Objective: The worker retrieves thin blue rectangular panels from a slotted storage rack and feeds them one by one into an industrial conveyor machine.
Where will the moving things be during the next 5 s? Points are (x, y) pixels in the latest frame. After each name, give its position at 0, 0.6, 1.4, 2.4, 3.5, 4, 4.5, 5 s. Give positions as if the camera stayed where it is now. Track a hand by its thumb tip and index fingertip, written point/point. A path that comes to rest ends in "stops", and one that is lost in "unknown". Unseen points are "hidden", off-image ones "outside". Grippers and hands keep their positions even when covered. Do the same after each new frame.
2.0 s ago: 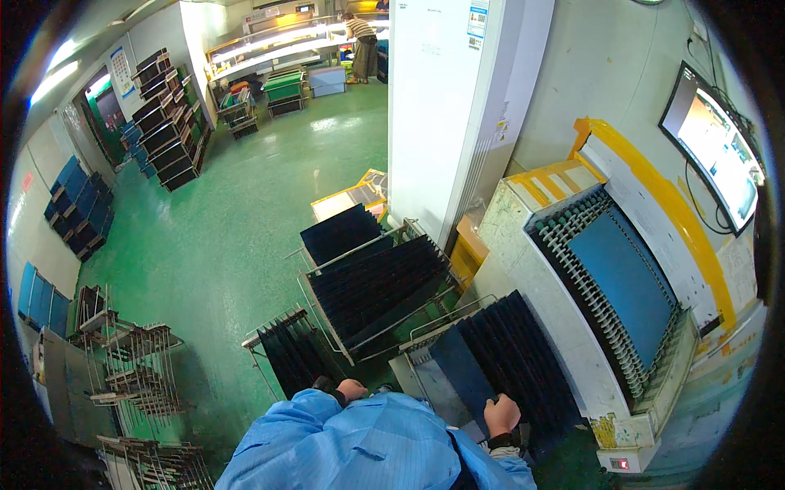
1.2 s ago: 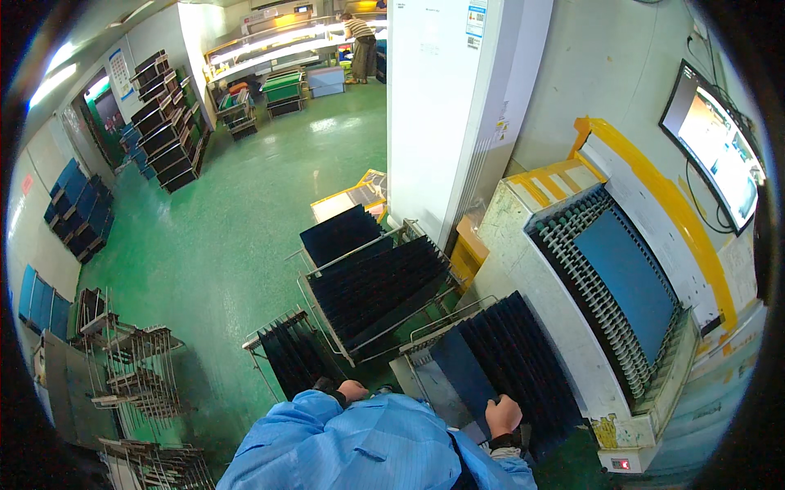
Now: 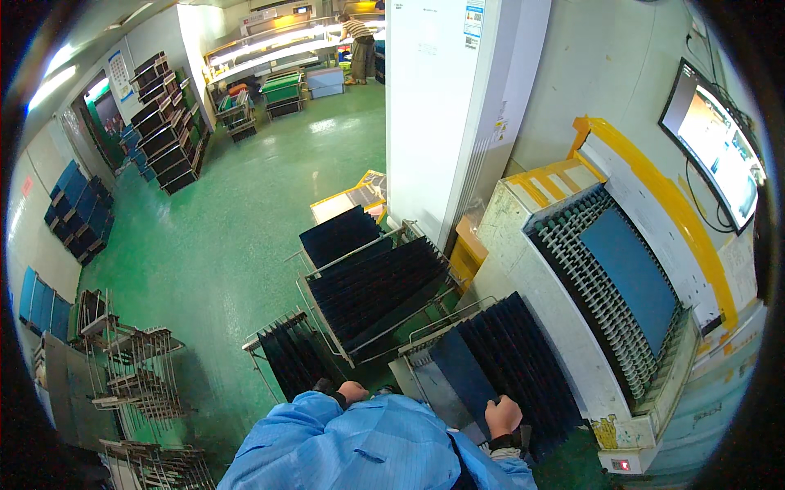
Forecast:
thin blue rectangular panel: (464, 375) (464, 375) (464, 375) (464, 376) (513, 378) (596, 336) (611, 313) (620, 308)
left hand: (367, 394)/(364, 395) (369, 394)/(365, 395) (368, 394)/(364, 395) (368, 393)/(363, 396) (369, 392)/(365, 393) (360, 391)/(357, 392) (352, 389)/(350, 390) (351, 387)/(351, 389)
right hand: (493, 403)/(501, 401) (493, 402)/(502, 400) (494, 402)/(503, 400) (494, 402)/(502, 400) (552, 410)/(561, 405) (593, 381)/(596, 376) (586, 342)/(580, 341) (588, 329)/(578, 329)

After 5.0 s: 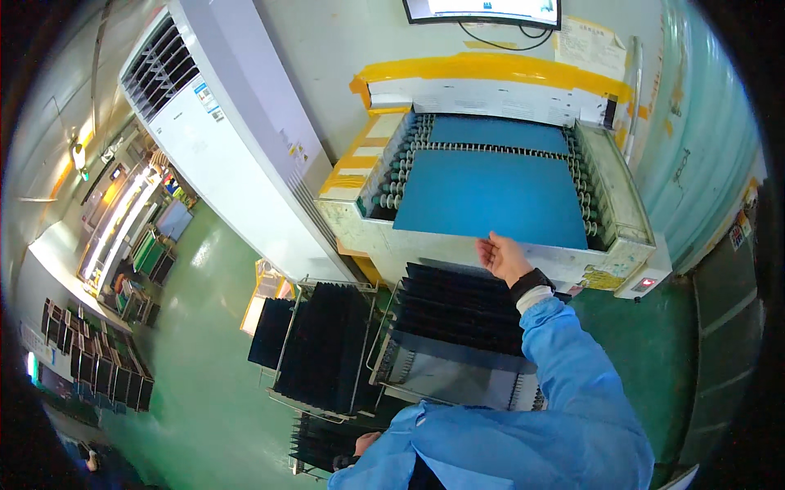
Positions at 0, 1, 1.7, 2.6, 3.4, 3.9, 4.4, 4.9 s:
thin blue rectangular panel: (493, 196) (412, 181) stops
thin blue rectangular panel: (456, 354) (456, 354) (429, 351) stops
right hand: (491, 232)/(483, 240) (466, 352)/(467, 344) (482, 351)/(488, 346) stops

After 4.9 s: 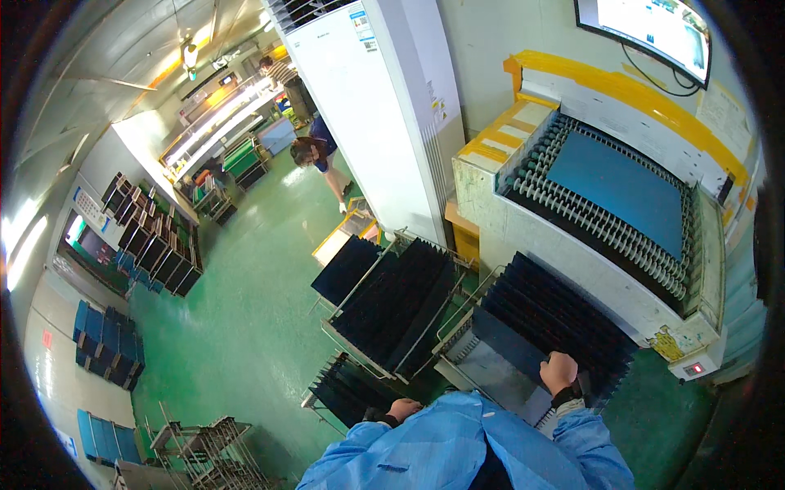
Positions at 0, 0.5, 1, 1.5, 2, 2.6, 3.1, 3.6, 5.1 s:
thin blue rectangular panel: (513, 345) (513, 345) (512, 345) (513, 344) (514, 343) (512, 345) (521, 344) (601, 262) (624, 227)
right hand: (545, 364)/(551, 362) (545, 364)/(552, 362) (546, 363)/(553, 360) (545, 363)/(554, 360) (546, 362)/(554, 360) (546, 364)/(554, 360) (560, 361)/(567, 352) (628, 323)/(631, 312) (600, 262)/(591, 270)

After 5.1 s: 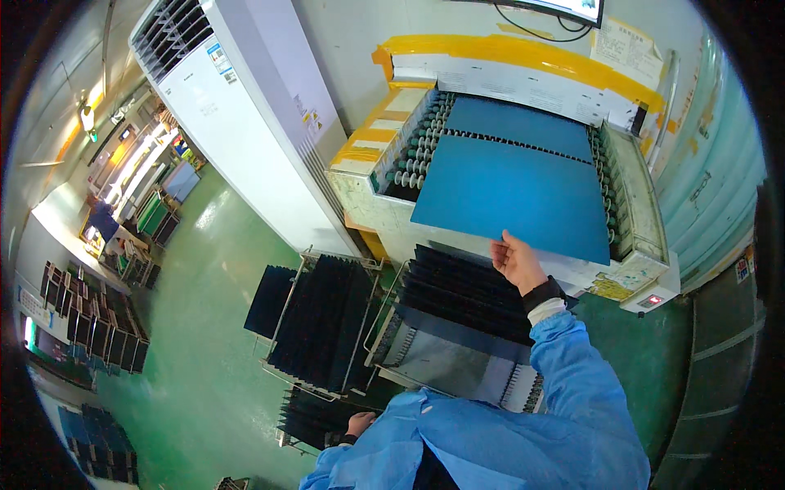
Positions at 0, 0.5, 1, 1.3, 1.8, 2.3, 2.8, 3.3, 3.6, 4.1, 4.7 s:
thin blue rectangular panel: (515, 196) (516, 196) (514, 197) (435, 188) stops
thin blue rectangular panel: (461, 336) (461, 336) (461, 336) (461, 336) (443, 333) stops
right hand: (506, 232)/(499, 243) (505, 228)/(498, 237) (503, 228)/(495, 236) (477, 292)/(474, 299) (482, 342)/(487, 336) (489, 332)/(496, 328) stops

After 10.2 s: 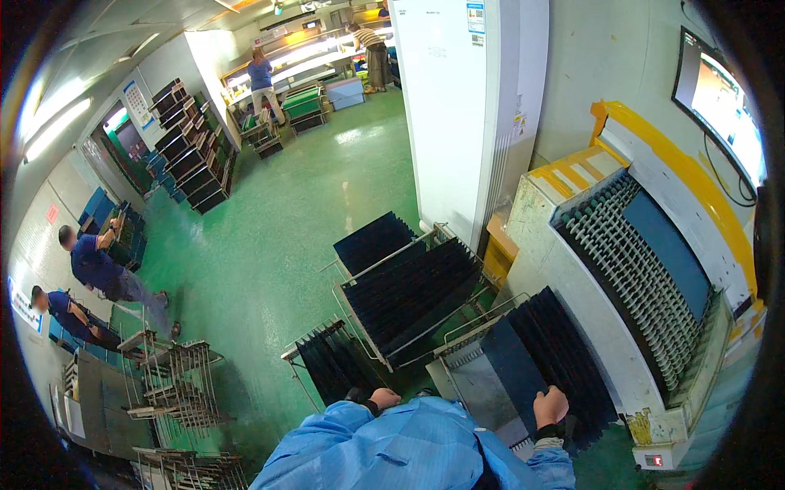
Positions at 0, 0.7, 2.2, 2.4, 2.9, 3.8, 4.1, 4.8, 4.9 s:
thin blue rectangular panel: (515, 372) (513, 373) (645, 301) (646, 296) (647, 295) (656, 283) stops
right hand: (543, 394)/(551, 392) (541, 394)/(550, 393) (636, 335)/(635, 334) (632, 325)/(626, 325) (629, 320)/(617, 320) (623, 304)/(634, 293) (624, 306)/(636, 295) (544, 390)/(551, 381) (545, 393)/(553, 383)

